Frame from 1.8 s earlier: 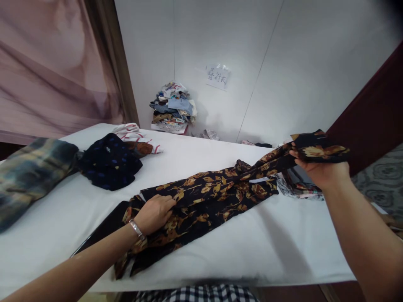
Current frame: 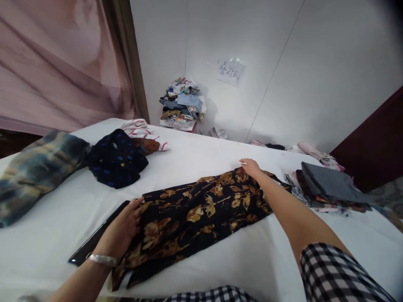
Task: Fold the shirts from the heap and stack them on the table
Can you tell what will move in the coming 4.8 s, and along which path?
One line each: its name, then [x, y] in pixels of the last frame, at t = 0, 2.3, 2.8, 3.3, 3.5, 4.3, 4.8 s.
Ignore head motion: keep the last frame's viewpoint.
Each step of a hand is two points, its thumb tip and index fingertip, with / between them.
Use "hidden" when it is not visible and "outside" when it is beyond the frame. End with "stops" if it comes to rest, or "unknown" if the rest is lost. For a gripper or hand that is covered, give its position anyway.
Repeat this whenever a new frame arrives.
black and gold floral shirt: [198, 214] [204, 200] [206, 203] [206, 205] [202, 210] [238, 204] [241, 202]
right hand: [243, 163]/[239, 161] [264, 168]/[264, 166] [259, 174]/[257, 173] [236, 174]/[241, 169] [237, 172]/[242, 168] [203, 214]/[202, 199] [203, 215]/[201, 201]

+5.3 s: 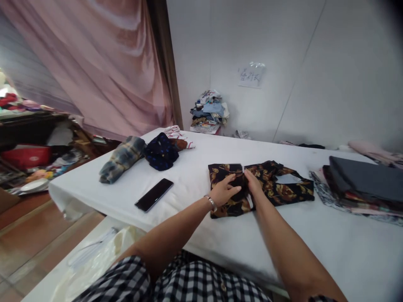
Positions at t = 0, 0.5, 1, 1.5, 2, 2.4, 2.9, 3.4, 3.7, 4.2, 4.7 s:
black and gold floral shirt: [258, 186] [258, 188] [223, 192] [242, 185] [241, 188] [242, 190] [240, 187] [247, 163] [238, 198] stops
left hand: [239, 188]/[237, 176] [219, 182]/[215, 184] [181, 190]/[183, 189] [224, 169]/[222, 164] [223, 174]/[222, 169] [233, 170]/[226, 164] [243, 165]/[240, 156] [222, 175]/[222, 155] [214, 205]/[214, 183] [230, 183]/[228, 182] unknown
right hand: [244, 170]/[240, 165] [228, 187]/[227, 179] [210, 195]/[206, 186] [237, 174]/[226, 177] [253, 195]/[251, 191] [262, 207]/[260, 212] [256, 189]/[261, 194] [265, 193]/[266, 195] [266, 224]/[262, 216] [261, 196]/[261, 192] [256, 181]/[256, 177]

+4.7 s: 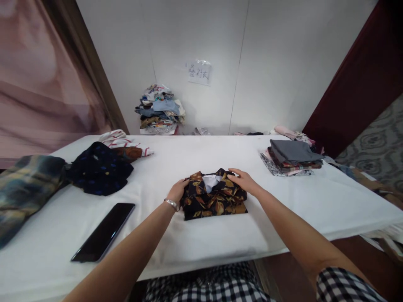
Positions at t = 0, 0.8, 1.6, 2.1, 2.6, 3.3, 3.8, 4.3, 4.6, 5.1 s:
right hand: [228, 174]/[227, 170] [232, 195]/[223, 182] [236, 185]/[234, 180] [237, 180]/[237, 171] [229, 178]/[226, 173] [223, 194]/[223, 182] [213, 191]/[213, 180] [214, 190]/[214, 179] [216, 185]/[216, 177] [234, 215]/[228, 219]

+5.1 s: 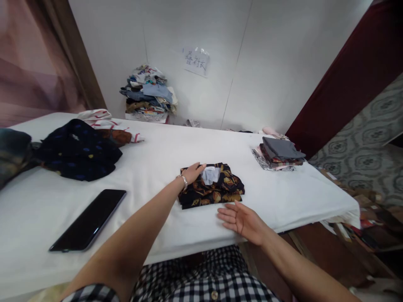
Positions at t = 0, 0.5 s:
left hand: [205, 166]/[201, 164] [206, 200]/[217, 185]
right hand: [231, 202]/[225, 207] [223, 187]/[216, 190]

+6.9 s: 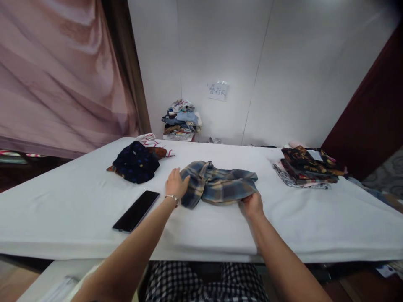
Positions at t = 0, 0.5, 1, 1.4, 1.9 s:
left hand: [190, 177]/[185, 172] [197, 173]/[197, 174] unknown
right hand: [247, 186]/[244, 184] [261, 193]/[258, 192] [267, 196]/[263, 194] [254, 188]/[250, 185] [273, 176]/[270, 172]

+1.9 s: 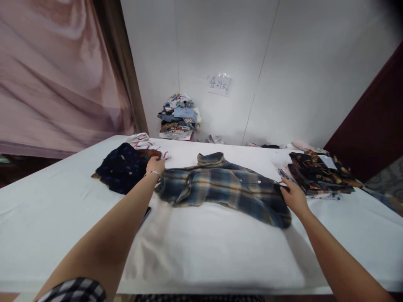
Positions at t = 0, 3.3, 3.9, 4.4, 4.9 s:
blue and tan plaid shirt: [222, 188] [218, 184] [214, 184] [216, 188] [215, 192]
left hand: [167, 157]/[164, 155] [210, 142]/[207, 140] [198, 202]/[197, 196] [208, 215]/[205, 216] unknown
right hand: [281, 186]/[277, 180] [275, 165]/[275, 167] [250, 201]/[246, 191] [269, 216]/[264, 211] [259, 257]/[247, 247]

